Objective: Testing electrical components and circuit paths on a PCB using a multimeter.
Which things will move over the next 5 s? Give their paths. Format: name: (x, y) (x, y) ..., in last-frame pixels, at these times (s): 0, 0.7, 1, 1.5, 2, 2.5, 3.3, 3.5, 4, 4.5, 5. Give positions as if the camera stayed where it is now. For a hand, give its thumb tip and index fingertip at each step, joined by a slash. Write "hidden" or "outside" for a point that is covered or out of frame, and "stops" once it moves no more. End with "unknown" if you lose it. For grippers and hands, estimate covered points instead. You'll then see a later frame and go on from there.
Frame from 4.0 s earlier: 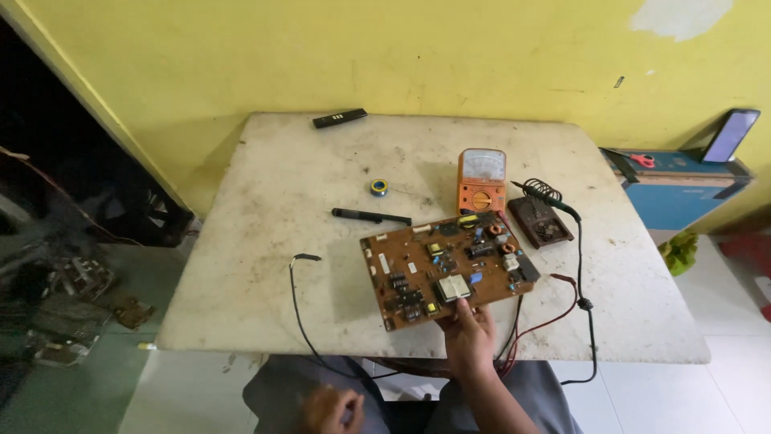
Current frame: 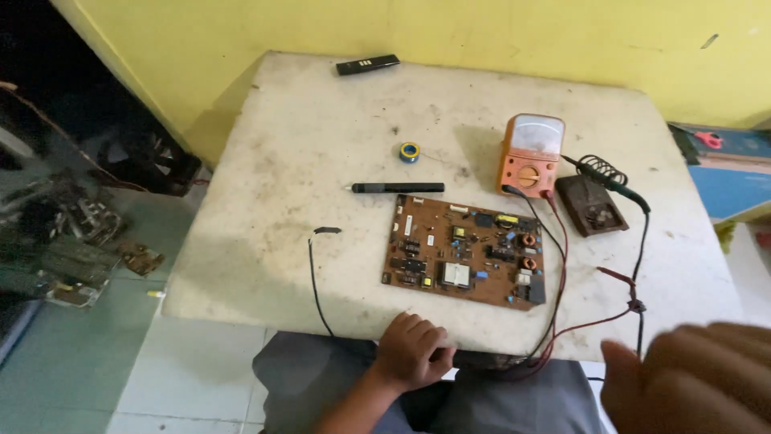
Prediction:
black multimeter probe: (326, 230) (326, 230) (331, 228) (335, 236) (408, 225) (414, 233) stops
red multimeter probe: (614, 275) (614, 275) (614, 275) (622, 269) (513, 252) (502, 266) (492, 265) (489, 261) stops
left hand: (450, 343)/(442, 340) (368, 264)/(353, 253) (345, 232)/(330, 222) (340, 234)/(344, 224) (424, 232)/(424, 228) (429, 245)/(427, 238) stops
right hand: (596, 339)/(674, 418) (596, 339)/(591, 322) (582, 296)/(594, 299) (653, 285)/(635, 277) (514, 256)/(517, 257) (505, 267)/(508, 272) (486, 265)/(492, 271) (488, 264)/(493, 267) stops

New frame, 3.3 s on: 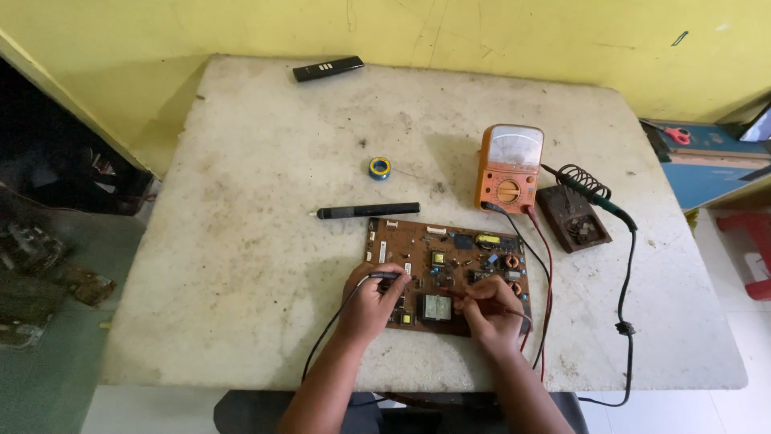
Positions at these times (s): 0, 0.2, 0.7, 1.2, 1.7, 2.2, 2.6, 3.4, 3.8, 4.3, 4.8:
red multimeter probe: (475, 299) (471, 295) (466, 293) (465, 292) (465, 291) (465, 292) (464, 292) (465, 293) (464, 292) stops
right hand: (467, 296)/(474, 303) (469, 295)/(475, 299) (471, 294)/(473, 295) (471, 292)/(472, 290) stops

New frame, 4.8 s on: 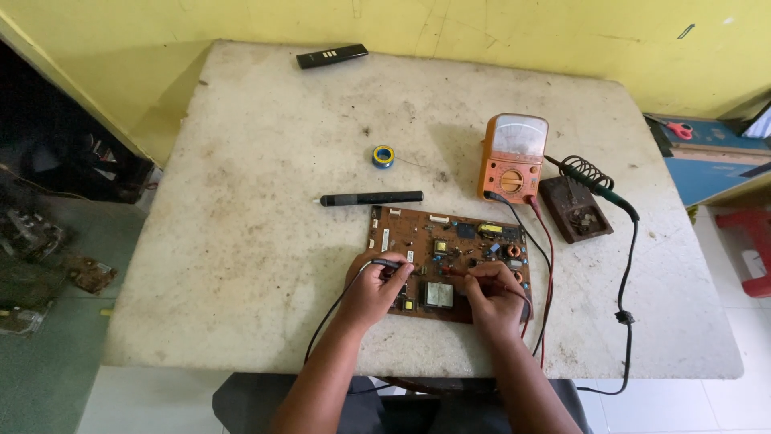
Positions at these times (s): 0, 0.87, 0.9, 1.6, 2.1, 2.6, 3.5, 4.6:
black multimeter probe: (390, 263) (390, 263) (390, 263) (390, 263) (389, 263) (372, 258) stops
red multimeter probe: (465, 275) (464, 274) (464, 274) (464, 275) (466, 276) (446, 288) stops
left hand: (409, 266)/(409, 268) (409, 264)/(409, 266) (408, 263)/(409, 266) (410, 264)/(408, 265) (411, 265)/(409, 266) (395, 259)/(393, 263) stops
right hand: (468, 276)/(471, 274) (468, 276)/(471, 274) (468, 276)/(472, 274) (467, 277)/(471, 275) (471, 278)/(476, 275) (444, 288)/(451, 287) stops

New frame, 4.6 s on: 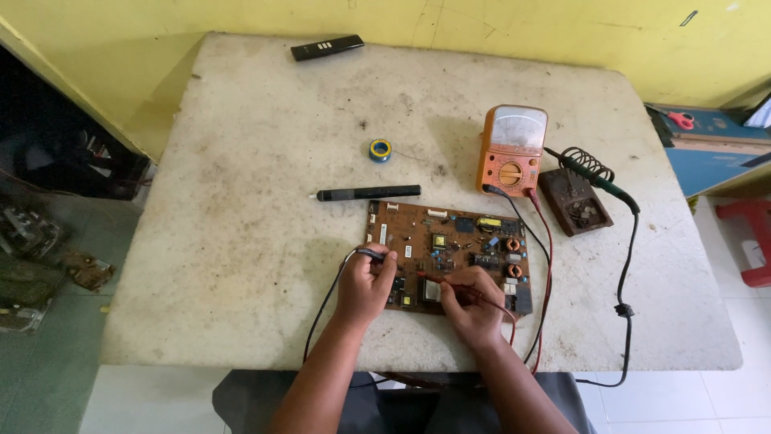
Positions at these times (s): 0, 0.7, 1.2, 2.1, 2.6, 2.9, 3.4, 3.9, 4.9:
black multimeter probe: (375, 254) (375, 254) (375, 253) (375, 254) (375, 256) (379, 254) (384, 257) (392, 261) (392, 261)
left hand: (397, 255)/(393, 261) (396, 254)/(394, 263) (397, 256)/(394, 263) (397, 256)/(394, 262) (398, 256)/(395, 262) (401, 254)/(398, 258) (410, 258)/(407, 261) stops

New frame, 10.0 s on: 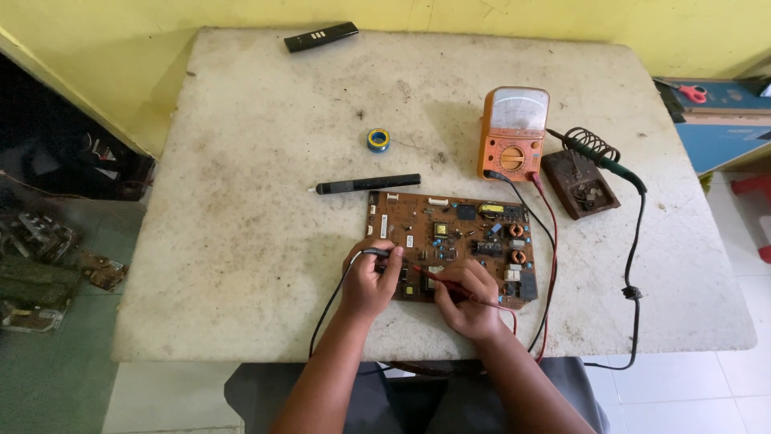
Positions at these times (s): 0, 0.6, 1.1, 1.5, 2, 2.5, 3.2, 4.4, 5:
red multimeter probe: (431, 276) (431, 275) (431, 275) (432, 275) (439, 275) (438, 274) (437, 272) (435, 272) (495, 250)
right hand: (436, 280)/(436, 278) (436, 280)/(436, 278) (436, 279)/(436, 277) (435, 280)/(436, 278) (439, 277)/(439, 276) (438, 277)/(438, 276) (438, 277)/(438, 276) (438, 278)/(438, 275) (498, 265)/(502, 260)

